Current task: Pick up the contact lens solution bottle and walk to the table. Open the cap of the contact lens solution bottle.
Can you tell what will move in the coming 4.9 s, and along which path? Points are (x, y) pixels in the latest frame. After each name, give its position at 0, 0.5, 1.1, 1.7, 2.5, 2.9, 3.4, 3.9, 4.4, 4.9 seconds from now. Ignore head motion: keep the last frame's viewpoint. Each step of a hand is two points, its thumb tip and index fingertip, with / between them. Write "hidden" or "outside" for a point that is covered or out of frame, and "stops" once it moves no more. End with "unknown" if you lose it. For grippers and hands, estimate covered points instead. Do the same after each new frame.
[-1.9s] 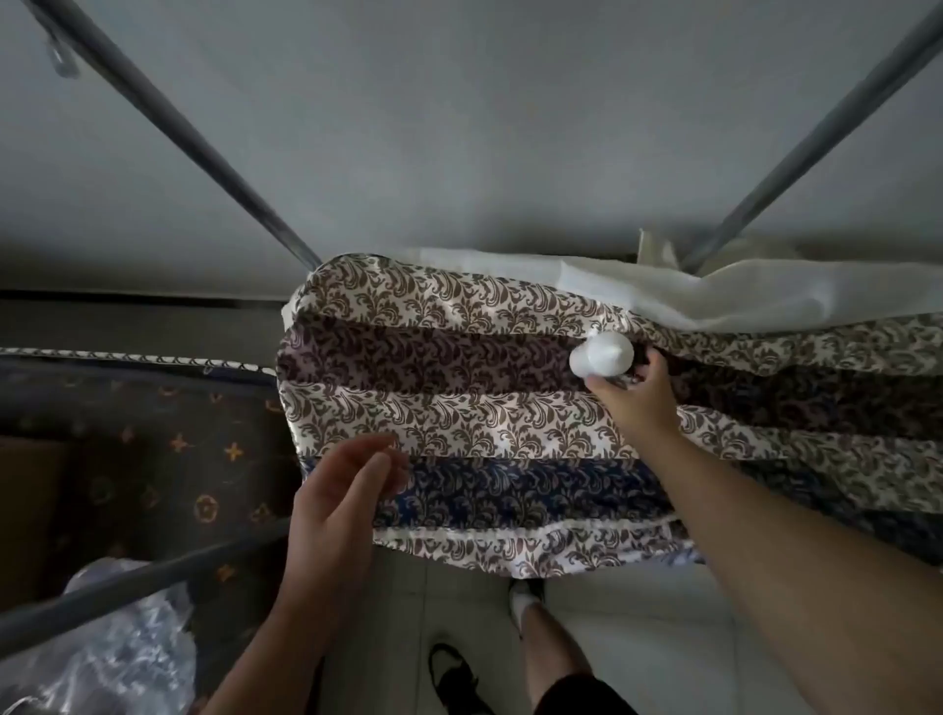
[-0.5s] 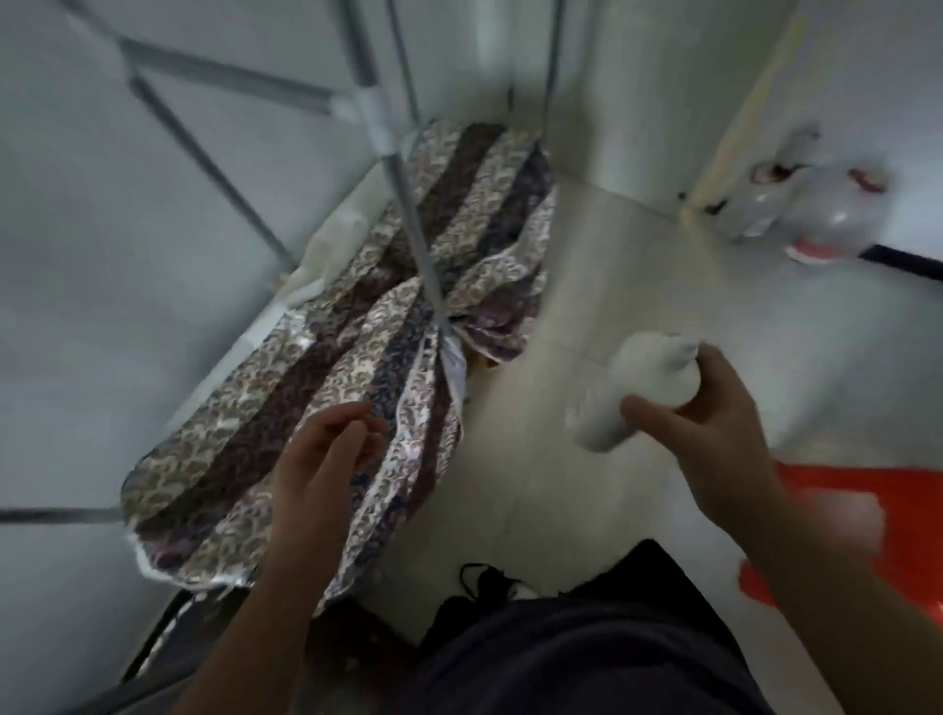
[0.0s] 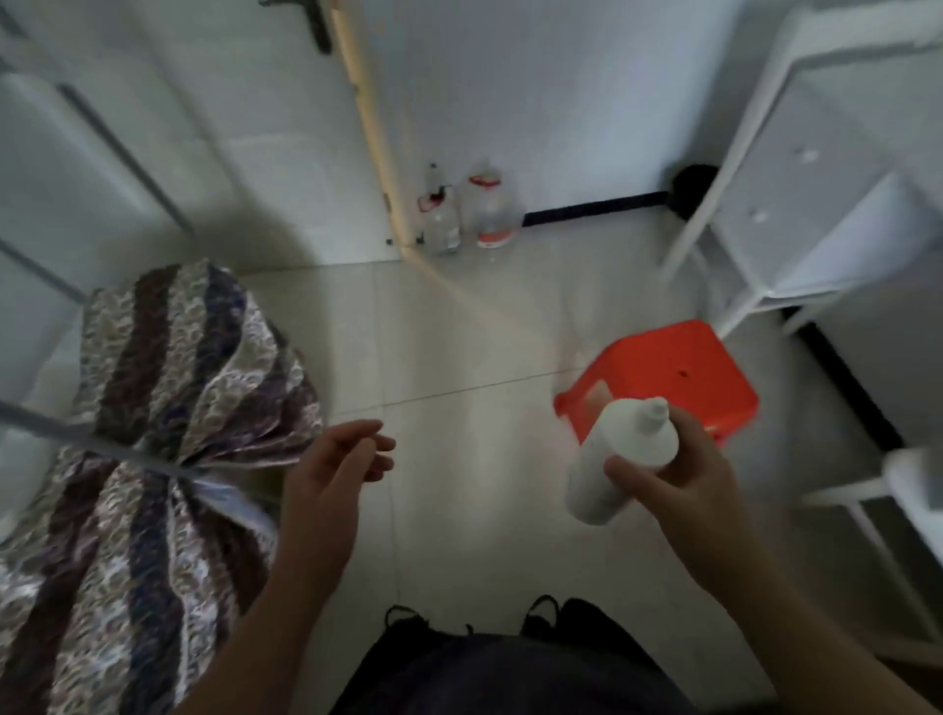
white contact lens solution bottle: (619, 460) outside outside outside outside outside outside outside outside outside
small white bottle cap: (654, 411) outside outside outside outside outside hidden hidden hidden outside
left hand: (363, 444)/(383, 430) (691, 372)/(724, 373) (867, 270)/(898, 269) outside outside outside outside outside outside outside
right hand: (614, 469)/(630, 406) outside outside outside outside outside outside outside outside outside

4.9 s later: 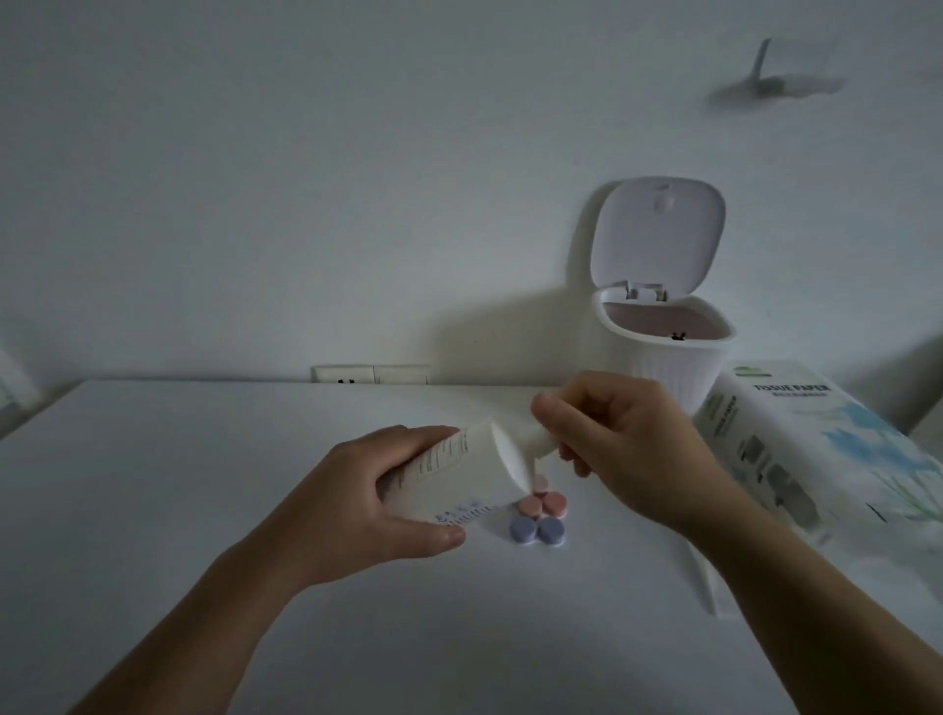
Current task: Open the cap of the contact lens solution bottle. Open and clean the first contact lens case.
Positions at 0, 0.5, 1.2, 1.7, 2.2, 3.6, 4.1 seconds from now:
white contact lens solution bottle: (454, 476) (454, 460) (462, 465) (447, 445) (384, 411) (373, 411) (373, 411)
small white bottle cap: (547, 439) (533, 421) (546, 428) (565, 413) (590, 435) (601, 469) (601, 469)
left hand: (458, 537)/(463, 434) (462, 508)/(452, 421) (469, 512)/(459, 430) (458, 495)/(443, 416) (408, 436)/(379, 390) (511, 510)/(503, 482) (532, 545)/(522, 523)
right hand: (542, 406)/(542, 426) (530, 420)/(521, 416) (538, 430)/(531, 418) (558, 418)/(557, 395) (583, 437)/(584, 437) (541, 534)/(554, 512) (539, 540)/(542, 519)

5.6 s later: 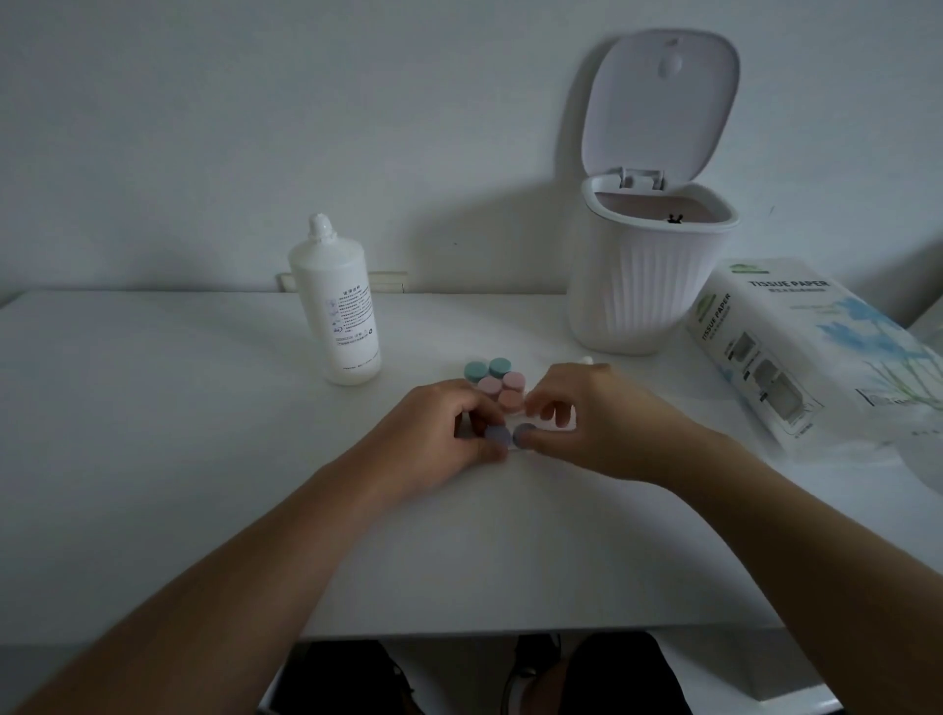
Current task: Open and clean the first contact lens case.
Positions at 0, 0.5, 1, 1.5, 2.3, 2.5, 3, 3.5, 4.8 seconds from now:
purple lens case lid: (525, 435) (527, 435) (526, 436) (525, 436) (525, 435) (525, 435) (525, 434) (582, 396) hidden
right hand: (516, 431)/(523, 414) (508, 438)/(521, 432) (519, 442)/(509, 431) (506, 445)/(511, 430) (523, 439)/(497, 423) (528, 442)/(498, 416) (517, 439)/(511, 423) (570, 398)/(579, 387) (518, 448)/(522, 428)

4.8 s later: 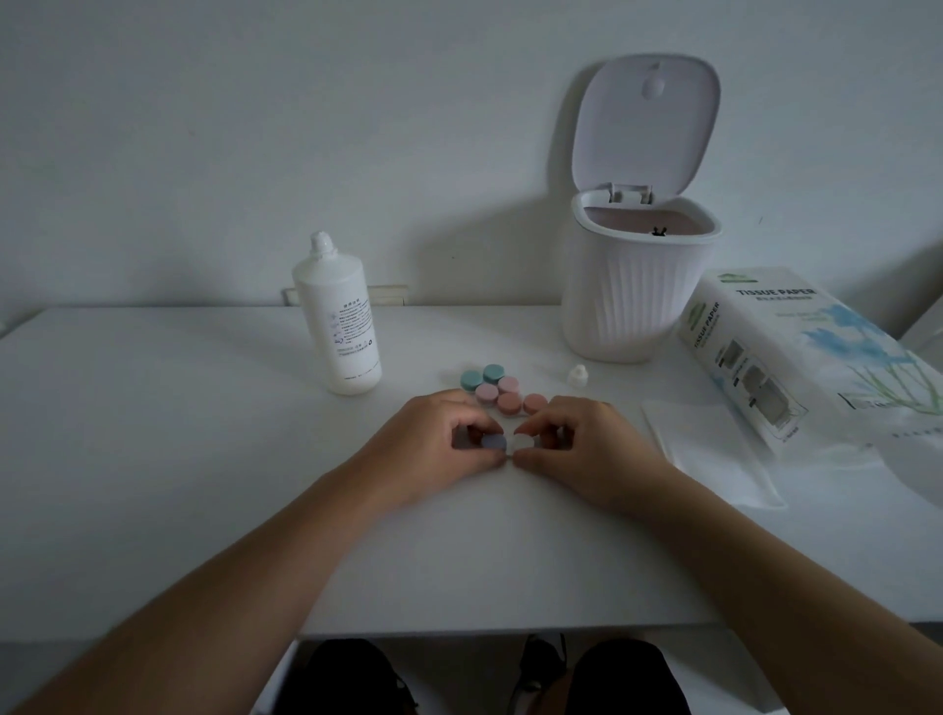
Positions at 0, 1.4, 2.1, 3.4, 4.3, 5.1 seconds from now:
purple lens case lid: (494, 442) (493, 443) (494, 446) (494, 443) (429, 414) hidden
left hand: (503, 456)/(502, 438) (521, 467)/(499, 426) (494, 461)/(512, 421) (500, 448)/(524, 401) (441, 426)/(436, 407) (502, 461)/(495, 427)

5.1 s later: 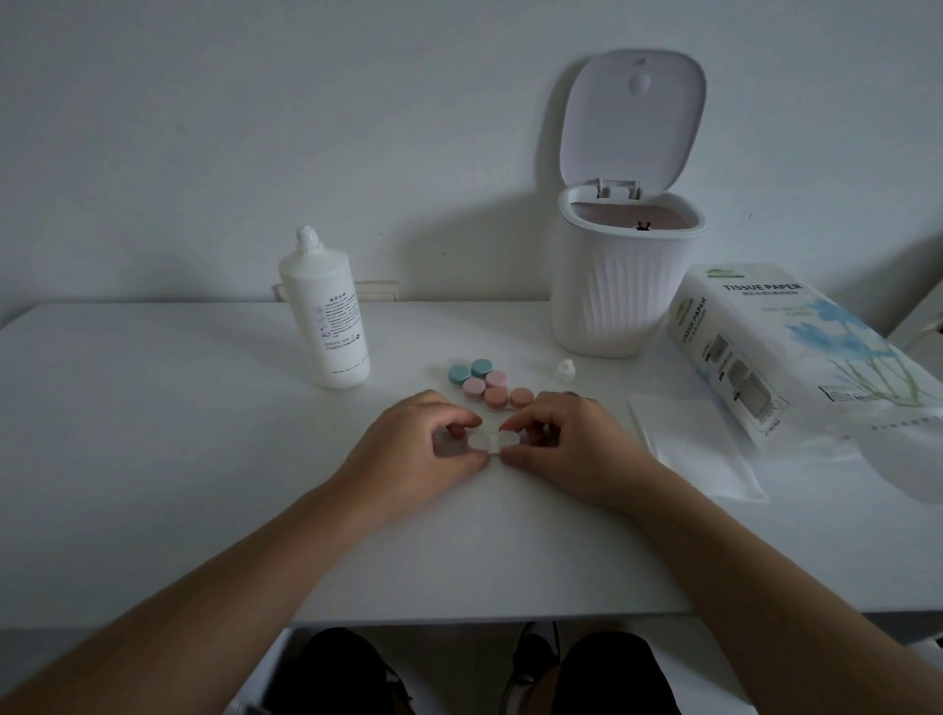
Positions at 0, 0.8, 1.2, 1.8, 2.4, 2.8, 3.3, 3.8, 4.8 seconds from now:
white contact lens case base: (492, 439) (491, 443) (490, 441) (492, 388) (559, 204) (605, 183) (610, 189) (614, 195) (575, 221)
folded white tissue: (695, 445) (695, 445) (667, 448) (643, 437) (642, 439) (648, 431) (650, 432) (651, 431) (650, 425)
left hand: (488, 454)/(481, 421) (486, 455)/(482, 443) (483, 453)/(480, 445) (483, 397)/(481, 388) (554, 207)/(545, 208) (599, 188)/(608, 168) (618, 164)/(630, 179) (609, 175)/(604, 193) (563, 242)/(561, 223)
right hand: (501, 449)/(501, 430) (573, 406)/(569, 395) (686, 423)/(654, 417) (631, 426)/(637, 414) (635, 418)/(636, 421) (635, 414)/(638, 419) (637, 412)/(639, 418) (637, 410)/(639, 418) (643, 406)/(646, 417)

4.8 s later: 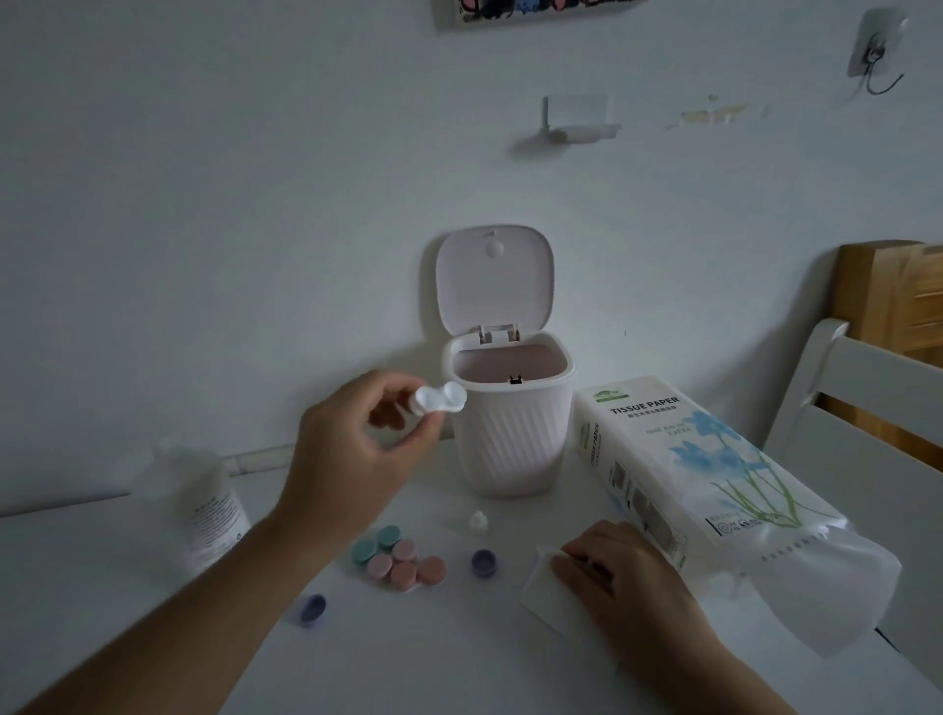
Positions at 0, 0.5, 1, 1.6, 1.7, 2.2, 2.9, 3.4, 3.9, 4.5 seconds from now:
white contact lens case base: (439, 398) (376, 521) (363, 519) (355, 539) (356, 540) (360, 545) (358, 528) (350, 540) (355, 534) (361, 526)
folded white tissue: (556, 596) (443, 529) (374, 567) (377, 595) (378, 590) (386, 603) (374, 593) (400, 524) (359, 598) (368, 617)
left hand: (432, 418)/(425, 403) (358, 551)/(360, 508) (358, 536)/(359, 495) (360, 556)/(362, 514) (371, 577)/(363, 541) (369, 550)/(369, 533) (356, 541)/(365, 516) (345, 546)/(361, 497) (370, 552)/(370, 526) (348, 531)/(371, 501)
right hand: (554, 561)/(561, 572) (482, 469)/(470, 474) (401, 491)/(383, 519) (387, 533)/(391, 557) (391, 531)/(391, 553) (384, 543)/(399, 570) (387, 529)/(381, 539) (440, 465)/(424, 479) (383, 532)/(369, 533) (382, 552)/(381, 563)

